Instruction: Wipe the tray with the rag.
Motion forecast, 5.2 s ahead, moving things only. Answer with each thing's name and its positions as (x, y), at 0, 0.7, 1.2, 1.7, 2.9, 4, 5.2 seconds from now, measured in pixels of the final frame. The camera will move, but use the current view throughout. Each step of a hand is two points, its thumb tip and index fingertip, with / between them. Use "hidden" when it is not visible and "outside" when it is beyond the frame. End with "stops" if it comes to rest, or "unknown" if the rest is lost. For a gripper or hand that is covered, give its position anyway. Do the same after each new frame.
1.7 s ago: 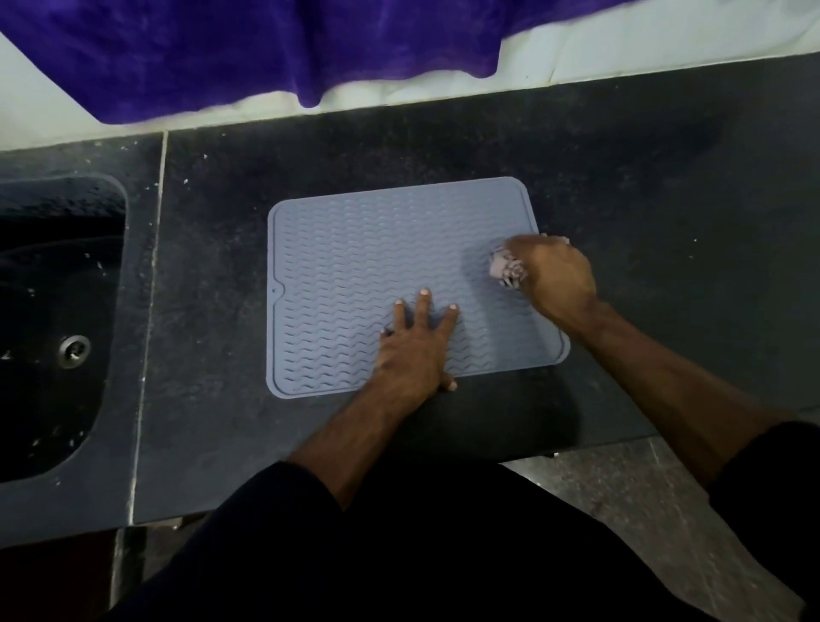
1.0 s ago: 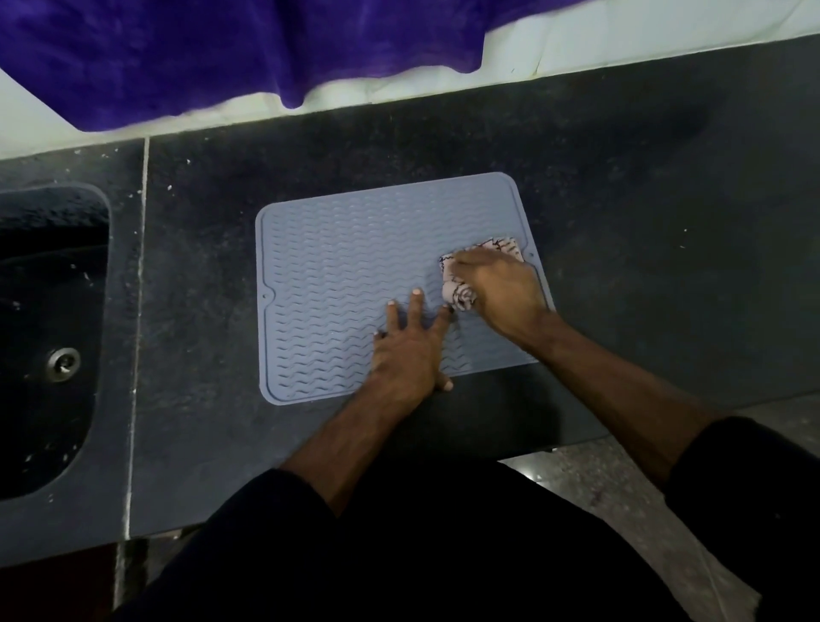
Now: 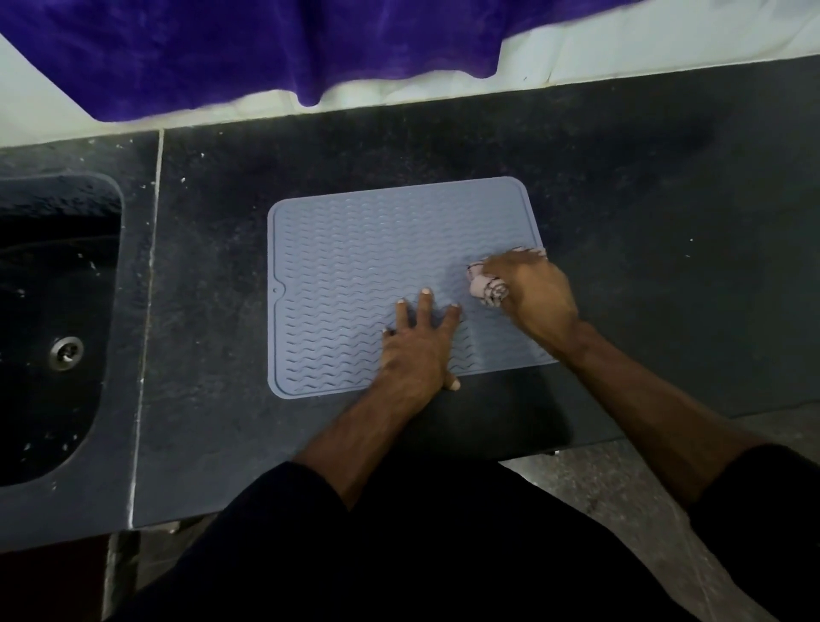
pink checked rag: (495, 280) (488, 307) (481, 323) (478, 325) (445, 304) (421, 298) (388, 295)
left hand: (452, 384)/(454, 300) (451, 384)/(449, 301) (451, 384)/(448, 301) (451, 384)/(437, 296) (369, 379)/(350, 317) (369, 375)/(331, 312) (345, 375)/(290, 306)
right hand: (481, 287)/(485, 272) (489, 324)/(479, 299) (486, 348)/(471, 315) (478, 346)/(466, 317) (444, 309)/(446, 299) (421, 305)/(415, 286) (392, 305)/(382, 285)

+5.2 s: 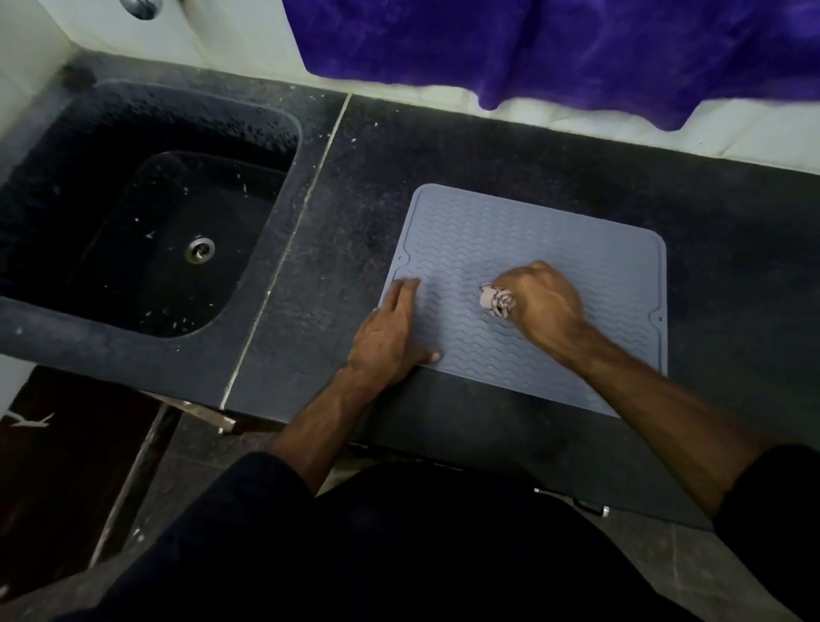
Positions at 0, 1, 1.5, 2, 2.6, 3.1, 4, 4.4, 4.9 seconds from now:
pink checked rag: (501, 299) (454, 295) (444, 292) (437, 303) (446, 306) (455, 316) (500, 313) (531, 326) (528, 321)
left hand: (439, 354)/(414, 276) (429, 357)/(385, 266) (430, 358)/(382, 262) (429, 357)/(380, 260) (431, 357)/(383, 264) (428, 353)/(389, 270) (436, 346)/(425, 271) (461, 362)/(465, 291) (462, 363)/(467, 290)
right hand: (501, 309)/(498, 288) (461, 311)/(444, 283) (450, 310)/(429, 277) (438, 318)/(417, 288) (450, 318)/(426, 291) (463, 326)/(436, 298) (508, 330)/(490, 303) (541, 342)/(517, 315) (534, 337)/(515, 313)

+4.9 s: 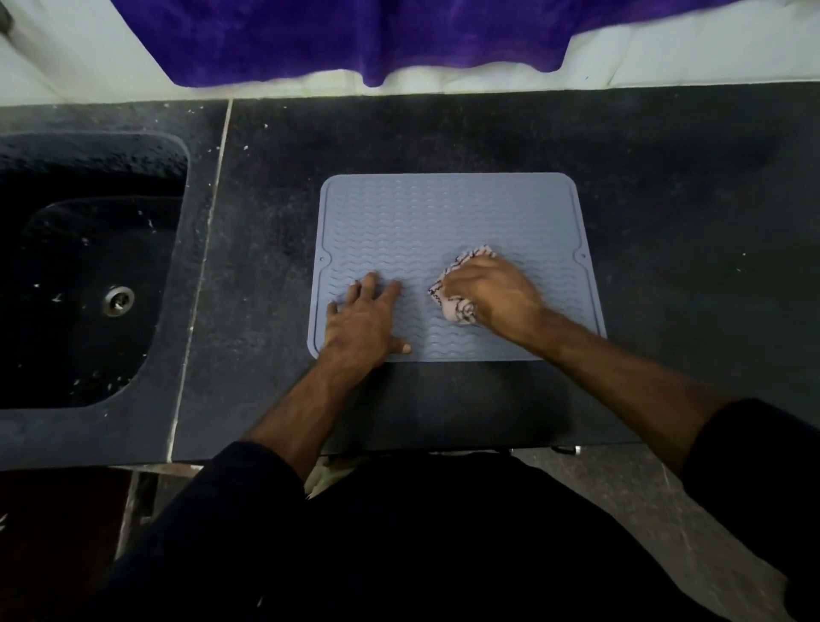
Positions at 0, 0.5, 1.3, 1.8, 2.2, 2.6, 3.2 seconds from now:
pink checked rag: (459, 290) (487, 293) (545, 302) (530, 287) (548, 276) (576, 298) (557, 315)
left hand: (407, 348)/(395, 275) (406, 348)/(397, 276) (408, 348)/(400, 278) (459, 349)/(461, 267) (454, 351)/(454, 258) (462, 328)/(449, 252) (464, 323)/(449, 251)
right hand: (468, 304)/(445, 286) (502, 317)/(474, 291) (554, 316)/(534, 293) (529, 289)/(532, 278) (547, 278)/(555, 273) (583, 305)/(592, 295) (549, 316)/(564, 310)

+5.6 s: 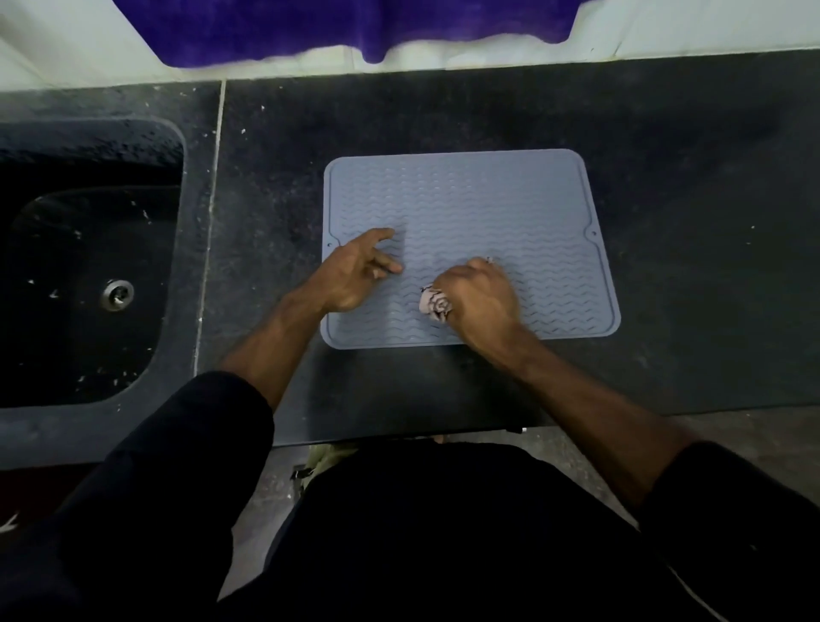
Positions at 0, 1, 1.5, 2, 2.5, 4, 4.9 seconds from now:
pink checked rag: (438, 303) (362, 301) (361, 303) (379, 309) (399, 322) (483, 330) (454, 317)
left hand: (376, 265)/(390, 254) (324, 279)/(357, 243) (327, 280)/(358, 244) (333, 275)/(357, 245) (333, 274)/(358, 243) (365, 333)/(378, 257) (365, 335)/(378, 257)
right hand: (443, 308)/(442, 289) (364, 302)/(371, 291) (367, 314)/(370, 301) (377, 308)/(385, 299) (396, 324)/(407, 315) (487, 338)/(494, 327) (457, 323)/(459, 301)

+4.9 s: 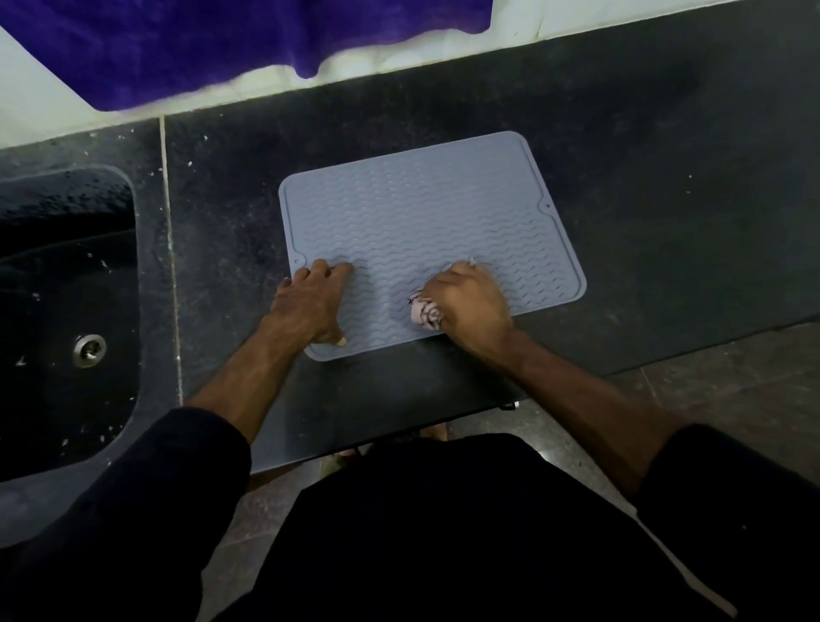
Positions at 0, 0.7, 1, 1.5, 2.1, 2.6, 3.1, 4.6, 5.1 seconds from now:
pink checked rag: (429, 309) (484, 311) (487, 306) (527, 296) (518, 273) (542, 258) (558, 235) (522, 172) (514, 165)
left hand: (346, 342)/(346, 264) (392, 344)/(376, 262) (422, 333)/(390, 254) (427, 335)/(403, 252) (426, 337)/(403, 254) (425, 335)/(401, 252) (426, 334)/(403, 250) (493, 209)/(493, 121) (493, 208)/(493, 122)
right hand: (433, 314)/(431, 293) (498, 315)/(491, 302) (498, 318)/(498, 304) (533, 303)/(535, 289) (520, 284)/(525, 266) (537, 260)/(552, 255) (550, 237)/(570, 232) (527, 166)/(527, 164) (518, 161)/(521, 158)

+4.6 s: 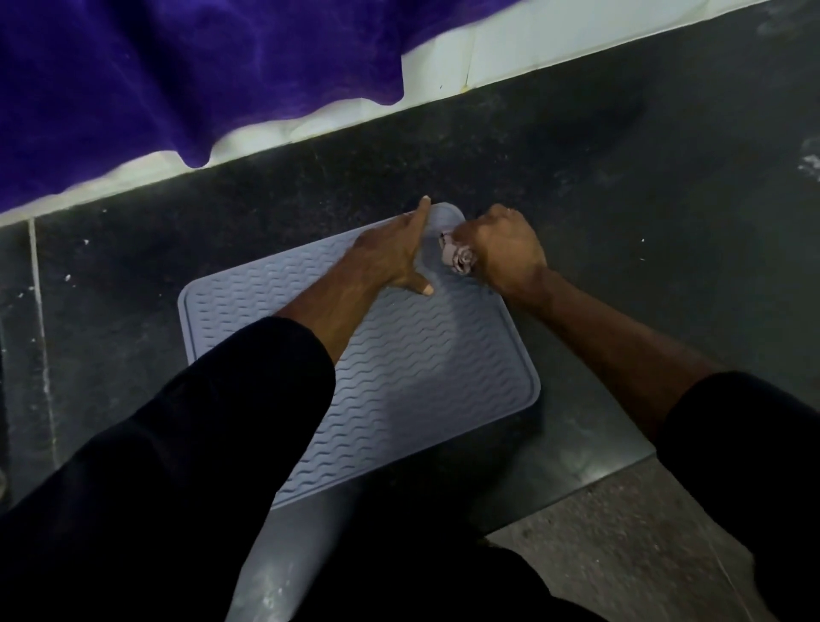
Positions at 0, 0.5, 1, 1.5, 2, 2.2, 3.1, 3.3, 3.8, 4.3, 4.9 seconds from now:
pink checked rag: (459, 254) (450, 246) (513, 358) (534, 415) (340, 354) (236, 320) (200, 285) (198, 315) (211, 393) (239, 486) (257, 490)
left hand: (432, 296)/(422, 195) (432, 294)/(423, 195) (432, 295)/(420, 195) (432, 288)/(410, 204) (130, 348)/(123, 284) (136, 349)/(127, 275) (147, 347)/(132, 265) (149, 339)/(139, 257) (164, 348)/(161, 264) (185, 352)/(165, 268) (215, 406)/(182, 316)
right hand: (463, 249)/(464, 243) (453, 242)/(457, 235) (512, 375)/(506, 345) (538, 433)/(524, 398) (343, 357)/(348, 366) (234, 323)/(235, 327) (196, 287)/(195, 280) (186, 318)/(196, 312) (204, 394)/(212, 381) (255, 504)/(229, 482) (278, 502)/(241, 493)

